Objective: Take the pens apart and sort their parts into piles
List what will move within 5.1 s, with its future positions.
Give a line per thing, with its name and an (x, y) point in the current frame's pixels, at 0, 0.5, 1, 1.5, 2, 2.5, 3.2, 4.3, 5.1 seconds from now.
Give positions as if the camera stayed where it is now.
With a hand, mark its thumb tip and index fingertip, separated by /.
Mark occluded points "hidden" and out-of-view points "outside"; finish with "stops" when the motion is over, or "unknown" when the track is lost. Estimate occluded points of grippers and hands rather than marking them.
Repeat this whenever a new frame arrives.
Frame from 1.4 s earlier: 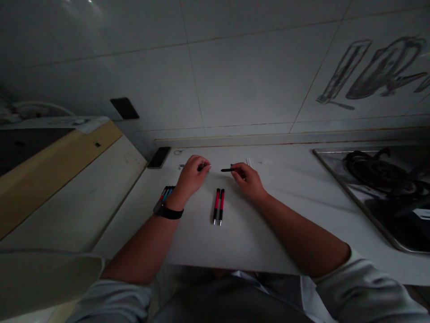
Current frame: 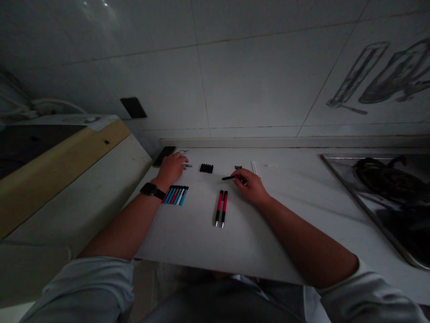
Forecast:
black pen grip section: (228, 178) (227, 181) (226, 181) (214, 167) (213, 168) hidden hidden hidden hidden
red and black pen: (224, 207) (224, 207) (224, 207) (224, 207) (224, 207) (224, 207) (237, 202) (229, 173) (230, 173)
left hand: (184, 166)/(188, 164) (221, 187)/(230, 179) (223, 188)/(231, 176) (215, 173)/(217, 165) (214, 174)/(217, 166) (215, 168)/(225, 162) (221, 180)/(227, 176) (219, 175)/(220, 173) (218, 173)/(219, 172)
right hand: (234, 180)/(231, 177) (231, 182)/(230, 181) (230, 181)/(230, 181) (232, 178)/(232, 179) (232, 179)/(231, 179) (227, 197)/(223, 197) (232, 196)/(232, 189) (239, 173)/(240, 177) (242, 174)/(242, 175)

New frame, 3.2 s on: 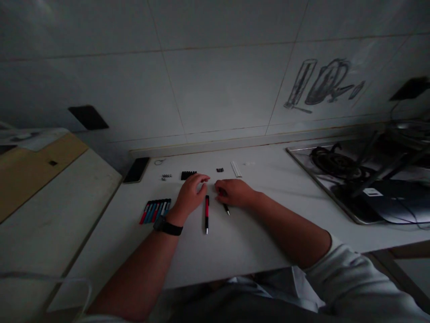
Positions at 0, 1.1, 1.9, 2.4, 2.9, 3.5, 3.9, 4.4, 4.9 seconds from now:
red and black pen: (224, 204) (213, 177) (214, 176) (213, 177) (213, 180) (213, 181) (204, 177) (205, 184) (200, 184)
left hand: (205, 185)/(211, 180) (203, 180)/(203, 178) (202, 178)/(202, 178) (201, 179)/(201, 177) (202, 180)/(203, 178) (203, 181)/(204, 178) (197, 176)/(199, 171) (202, 182)/(203, 178) (198, 177)/(199, 172)
right hand: (218, 199)/(218, 192) (222, 175)/(224, 178) (225, 175)/(225, 176) (223, 176)/(224, 178) (221, 181)/(222, 182) (220, 182)/(221, 186) (227, 182)/(227, 183) (228, 181)/(228, 182) (233, 185)/(232, 186)

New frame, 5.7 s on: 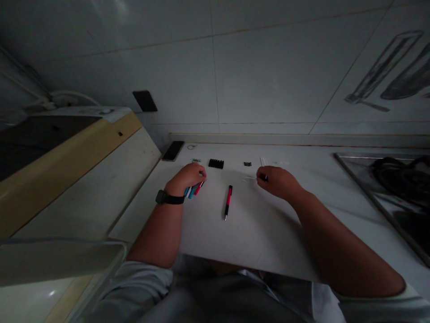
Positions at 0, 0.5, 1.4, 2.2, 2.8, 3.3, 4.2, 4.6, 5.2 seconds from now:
black pen grip section: (263, 177) (261, 177) (260, 178) (254, 178) (242, 176) (236, 177) (230, 177) stops
white ink refill: (251, 178) (248, 177) (246, 177) (251, 165) (255, 166) (253, 168) (271, 164) (269, 166) hidden
left hand: (206, 179)/(205, 179) (200, 182)/(200, 182) (204, 182)/(204, 182) (207, 178)/(207, 176) (242, 181)/(242, 175) (238, 181)/(242, 176) (239, 179)/(238, 180) (239, 178)/(238, 179) (237, 175)/(236, 176)
right hand: (260, 180)/(260, 181) (256, 179)/(256, 181) (255, 180)/(254, 182) (251, 170)/(252, 173) (251, 168)/(253, 172) (253, 167)/(255, 170) (275, 163)/(275, 160) (273, 167)/(271, 165) (254, 174)/(253, 173)

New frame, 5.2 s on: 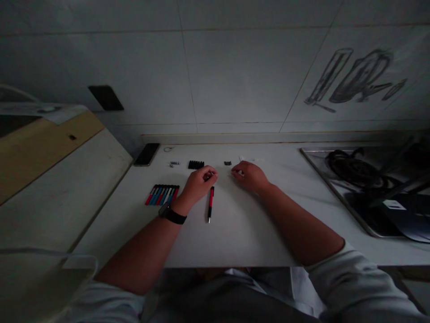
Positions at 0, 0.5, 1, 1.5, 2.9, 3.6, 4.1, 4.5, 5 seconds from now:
right hand: (234, 172)/(232, 172) (242, 164)/(238, 164) (277, 148)/(275, 147) (262, 148)/(259, 147) (267, 161)/(267, 160) (269, 160)/(269, 157) (271, 157)/(269, 156) (270, 160)/(266, 157) (267, 162)/(264, 155)

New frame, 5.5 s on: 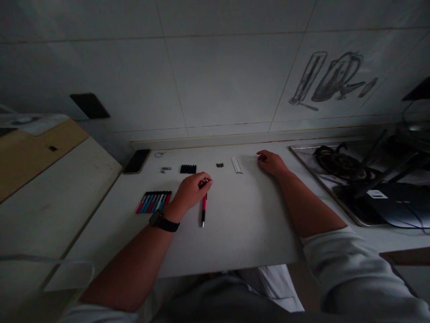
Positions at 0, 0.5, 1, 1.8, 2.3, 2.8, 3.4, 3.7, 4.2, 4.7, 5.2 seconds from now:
black pen grip section: (204, 183) (204, 179) (204, 180) (199, 176) (199, 176) (200, 177) (208, 178) (213, 171) stops
left hand: (211, 183)/(211, 183) (210, 180)/(211, 179) (210, 179)/(210, 178) (206, 176)/(205, 175) (206, 176)/(205, 176) (206, 178)/(204, 169) (211, 182)/(210, 170) (205, 176)/(206, 174) stops
right hand: (261, 162)/(257, 155) (222, 170)/(222, 172) (215, 173)/(217, 176) (225, 162)/(225, 162) (226, 163)/(223, 163) (220, 162)/(219, 164) (214, 175)/(216, 179) (219, 170)/(221, 173) (216, 172)/(218, 175) (216, 171)/(217, 172) (215, 169)/(217, 177)

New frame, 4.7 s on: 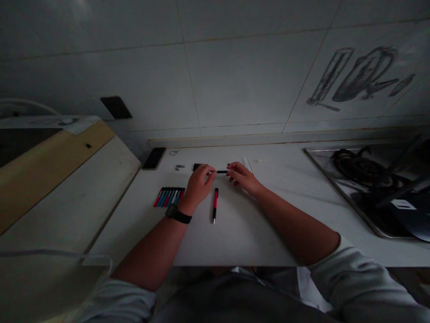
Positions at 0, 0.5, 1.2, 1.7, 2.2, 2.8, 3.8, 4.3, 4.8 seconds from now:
red and black pen: (215, 205) (215, 205) (215, 205) (215, 205) (215, 205) (215, 205) (215, 205) (225, 203) (214, 194)
black pen grip section: (222, 171) (223, 172) (225, 170) (224, 172) (223, 173) (224, 176) (208, 167) hidden hidden
left hand: (214, 173)/(215, 174) (215, 174)/(216, 174) (179, 169)/(183, 169) (178, 168)/(182, 169) (178, 167)/(181, 166) (220, 182)/(227, 171) (208, 173)/(212, 164) (213, 170)/(218, 161) (213, 177)/(217, 171)
right hand: (227, 171)/(228, 172) (227, 169)/(228, 176) (230, 170)/(229, 170) (229, 172)/(228, 172) (228, 174)/(227, 172) (227, 172)/(227, 175) (220, 194)/(213, 193) (220, 199)/(221, 192) (224, 199)/(221, 192)

